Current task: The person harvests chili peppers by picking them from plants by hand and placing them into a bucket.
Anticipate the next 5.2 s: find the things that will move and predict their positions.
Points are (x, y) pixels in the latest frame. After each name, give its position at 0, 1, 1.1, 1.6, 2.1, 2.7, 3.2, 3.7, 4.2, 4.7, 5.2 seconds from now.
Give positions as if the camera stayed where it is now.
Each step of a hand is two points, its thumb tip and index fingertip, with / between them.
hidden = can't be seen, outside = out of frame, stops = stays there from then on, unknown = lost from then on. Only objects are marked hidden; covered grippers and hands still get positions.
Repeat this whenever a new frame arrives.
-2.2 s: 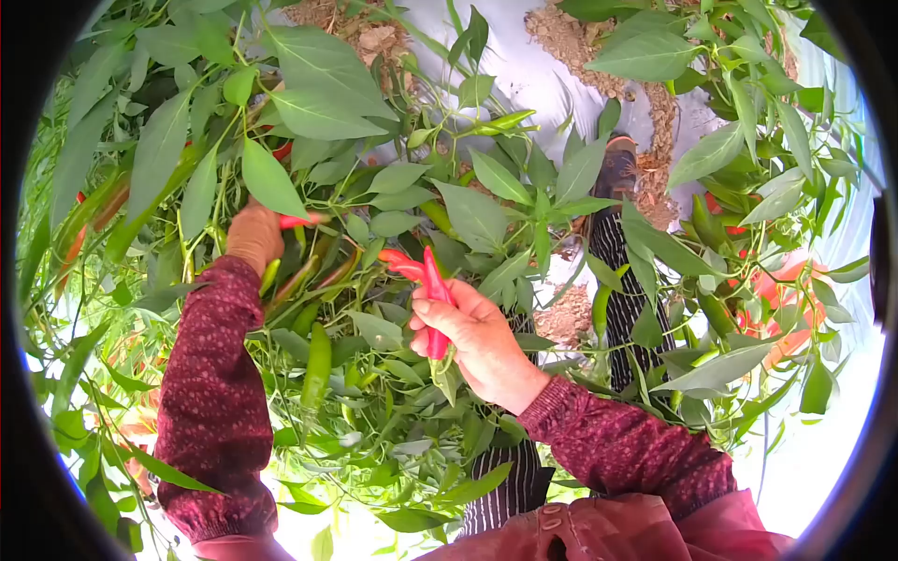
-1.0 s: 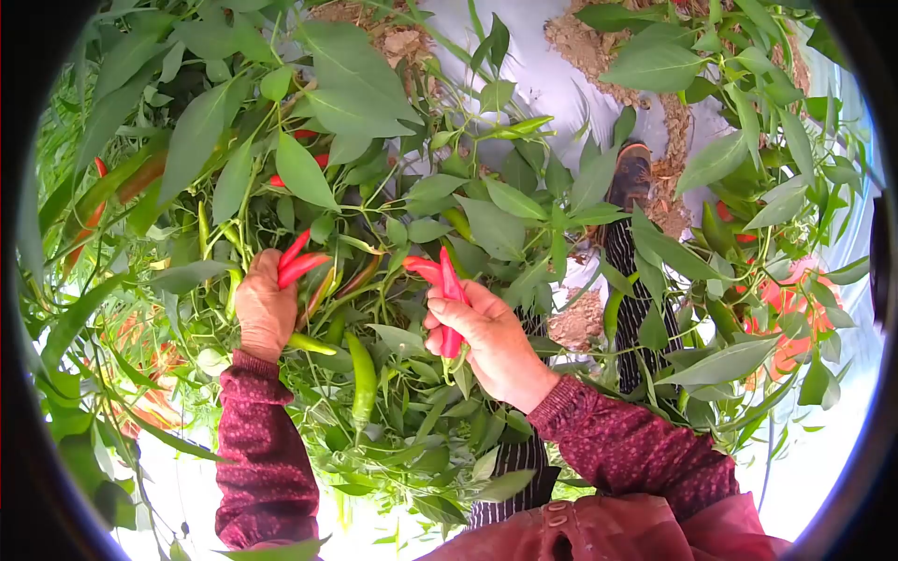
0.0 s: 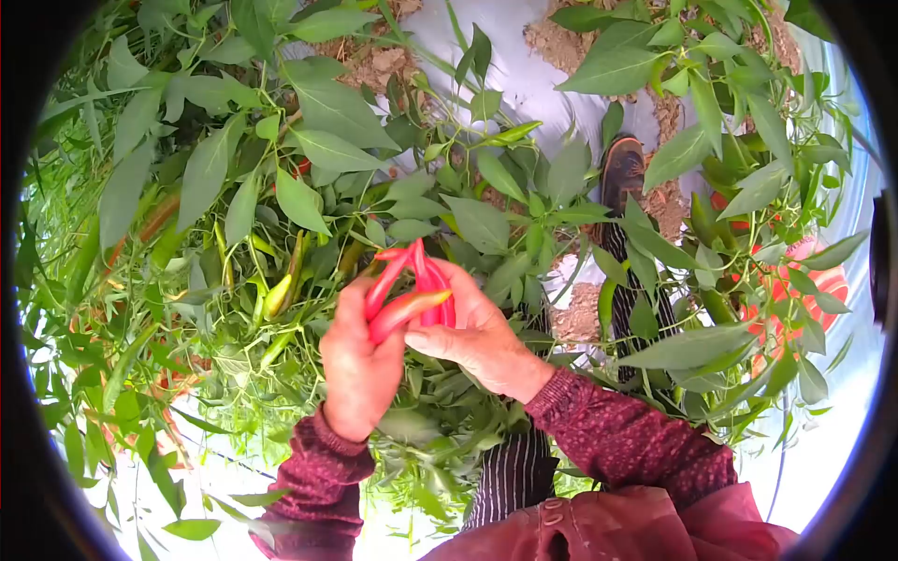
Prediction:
bunch of red chili peppers: (429, 288) (462, 292) (461, 296) (464, 296) (461, 294) (448, 291) (457, 289) (457, 286) (453, 280) (440, 305) (436, 290)
red chili pepper with an orange tip: (407, 309) (482, 310) (480, 313) (482, 311) (479, 306) (470, 306) (481, 302) (478, 301) (478, 301) (476, 320) (476, 311)
large red chili pepper: (300, 168) hidden hidden (303, 241) (308, 228) (446, 279) (452, 278) (448, 277) (443, 273) (436, 302) (434, 285)
left hand: (399, 319)/(378, 278) (281, 202)/(281, 190) (280, 206)/(281, 194) (297, 255)/(285, 251) (298, 243)/(284, 246) (435, 341)/(414, 322) (298, 168)/(295, 165) (290, 167)/(289, 163) (291, 222)/(301, 226) (373, 244)/(394, 270) (196, 223)/(179, 227)
right hand: (412, 338)/(410, 263) (450, 289)/(443, 273) (449, 293)/(442, 277) (447, 294)/(443, 278) (442, 294)/(440, 287) (439, 286)/(434, 270) (440, 289)/(441, 275) (444, 282)/(442, 270) (436, 286)/(432, 255) (422, 331)/(401, 289) (426, 312)/(408, 278)

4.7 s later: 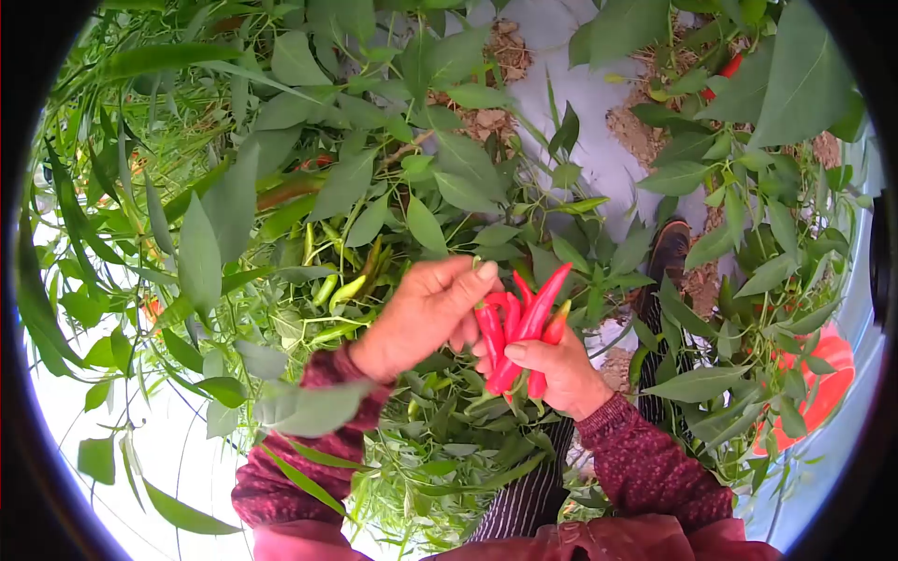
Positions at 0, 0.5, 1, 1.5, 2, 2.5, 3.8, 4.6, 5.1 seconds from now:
bunch of red chili peppers: (522, 331) (515, 320) (501, 318) (503, 312) (502, 321) (501, 321) (621, 266) (666, 317) (817, 458)
red chili pepper with an orange tip: (547, 346) (545, 342) (534, 335) (531, 331) (531, 337) (528, 338) (603, 302) (642, 323) hidden
large red chili pepper: (533, 323) (529, 314) (520, 307) (519, 306) (519, 310) (514, 311) hidden hidden hidden
left hand: (491, 273)/(497, 297) (300, 215)/(279, 212) (279, 212)/(285, 236) (291, 176)/(286, 167) (299, 205)/(301, 198) (282, 196)/(280, 196) (576, 322)/(574, 231) (715, 68)/(702, 54) (844, 193)/(836, 198)
right hand: (508, 347)/(491, 314) (509, 335)/(494, 308) (500, 321)/(491, 300) (499, 317)/(492, 303) (500, 320)/(494, 303) (494, 321)/(488, 309) (582, 274)/(576, 240) (629, 323)/(598, 297) (806, 473)/(808, 417)

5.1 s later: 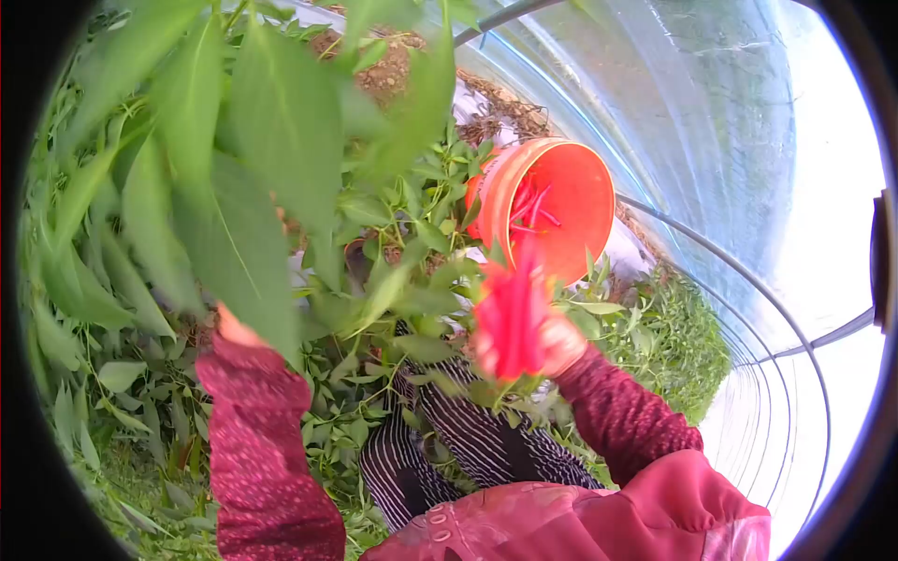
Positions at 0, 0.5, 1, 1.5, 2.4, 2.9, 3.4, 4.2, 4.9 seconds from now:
bunch of red chili peppers: (514, 317) (523, 250) (527, 208) hidden hidden hidden hidden hidden hidden
left hand: (251, 196)/(262, 200) (553, 217)/(548, 205) (129, 93)/(118, 49) (125, 79)/(133, 40) (184, 336)/(187, 320) (138, 240)/(146, 243) (173, 56)/(174, 44) (123, 17)/(110, 53) (152, 227)/(159, 206)
right hand: (535, 330)/(479, 293) (592, 234)/(589, 222) (504, 245)/(495, 239) (317, 220)/(299, 210) (155, 48)/(168, 15) (177, 8)/outside outside (350, 114)/(355, 106) (380, 142)/(389, 129)

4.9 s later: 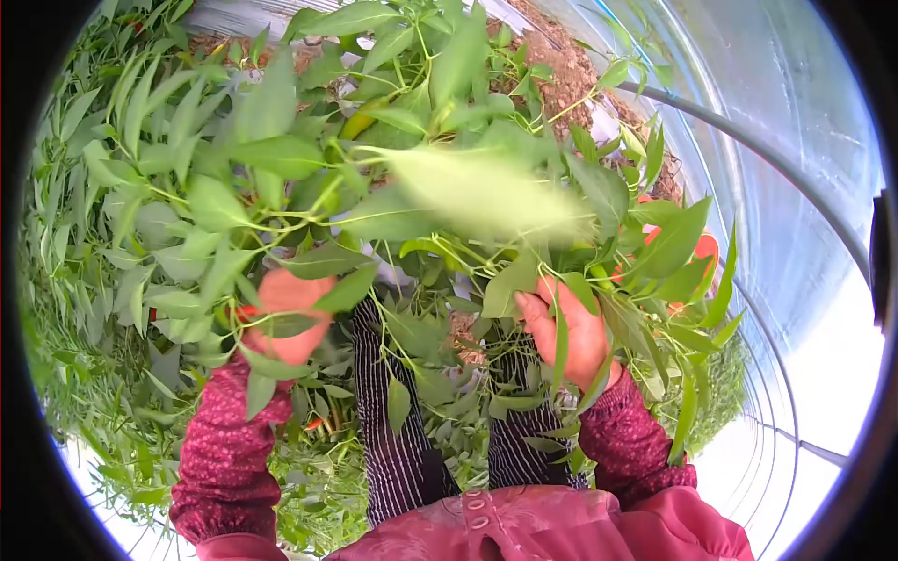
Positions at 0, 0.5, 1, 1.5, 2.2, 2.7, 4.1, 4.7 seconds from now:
long curved red chili pepper: (250, 313) hidden hidden hidden (154, 282) hidden hidden hidden
left hand: (338, 282)/(337, 256) (344, 218)/(341, 198) (323, 237)/(317, 211) (243, 258)/(245, 245) (120, 240)/(119, 217) (192, 409)/(181, 382) (213, 386)/(197, 363) (224, 398)/(212, 380)
right hand: (521, 300)/(528, 289) (525, 301)/(525, 279) (521, 302)/(521, 288) (525, 271)/(523, 252) (391, 300)/(400, 214) (136, 312)/(133, 285) (227, 280)/(226, 274) (229, 341)/(234, 332)

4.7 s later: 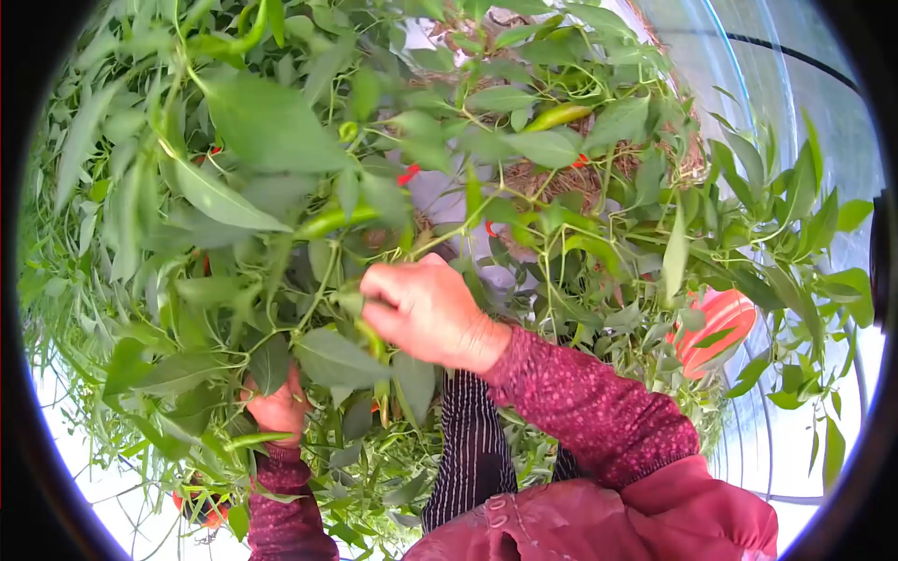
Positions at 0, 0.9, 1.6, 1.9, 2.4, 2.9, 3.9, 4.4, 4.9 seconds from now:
long curved red chili pepper: hidden (274, 385) (272, 389) (274, 387) (257, 384) (260, 386) (268, 382) (262, 380) (247, 389)
small bunch of red chili peppers: hidden (400, 186) (376, 247) hidden hidden hidden (406, 275) (418, 250) (393, 242)
left hand: (287, 375)/(279, 352) (240, 341)/(228, 319) (227, 335)/(214, 316) (230, 339)/(215, 318) (220, 340)/(205, 320) (221, 343)/(210, 329) (231, 338)/(220, 324) (229, 339)/(224, 327) (213, 347)/(202, 332)
right hand: (371, 310)/(378, 299) (415, 207)/(405, 194) (376, 267)/(371, 241) (352, 263)/(348, 246) (443, 198)/(446, 189) (425, 170)/(428, 162) (373, 279)/(374, 262) (367, 277)/(370, 268) (399, 268)/(395, 254)

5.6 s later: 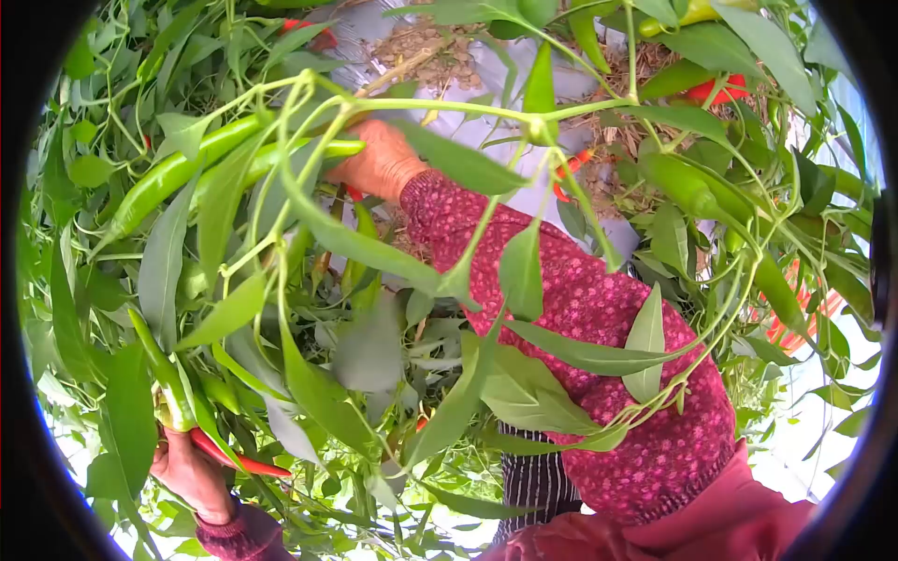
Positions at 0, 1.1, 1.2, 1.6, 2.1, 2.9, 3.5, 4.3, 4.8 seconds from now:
long curved red chili pepper: (236, 457) (229, 476) (209, 462) (248, 413) (275, 433) (379, 505) (359, 274) hidden hidden
small bunch of red chili peppers: (351, 189) (375, 228) (429, 324) (455, 344) (421, 323) (391, 345) (404, 369) (447, 324) (508, 290)
left hand: (162, 413)/(149, 391) (167, 435)/(152, 413) (150, 434)/(142, 405) (194, 354)/(182, 331) (230, 375)/(184, 336) (382, 461)/(382, 455) (340, 397)/(332, 382) (343, 376)/(333, 362) (361, 359)/(350, 347)
right hand: (318, 167)/(320, 143) (352, 243)/(353, 223) (370, 259)/(371, 244) (422, 293)/(428, 279) (375, 325)/(364, 307) (345, 339)/(334, 326) (354, 361)/(349, 341) (405, 335)/(389, 314) (490, 261)/(469, 262)

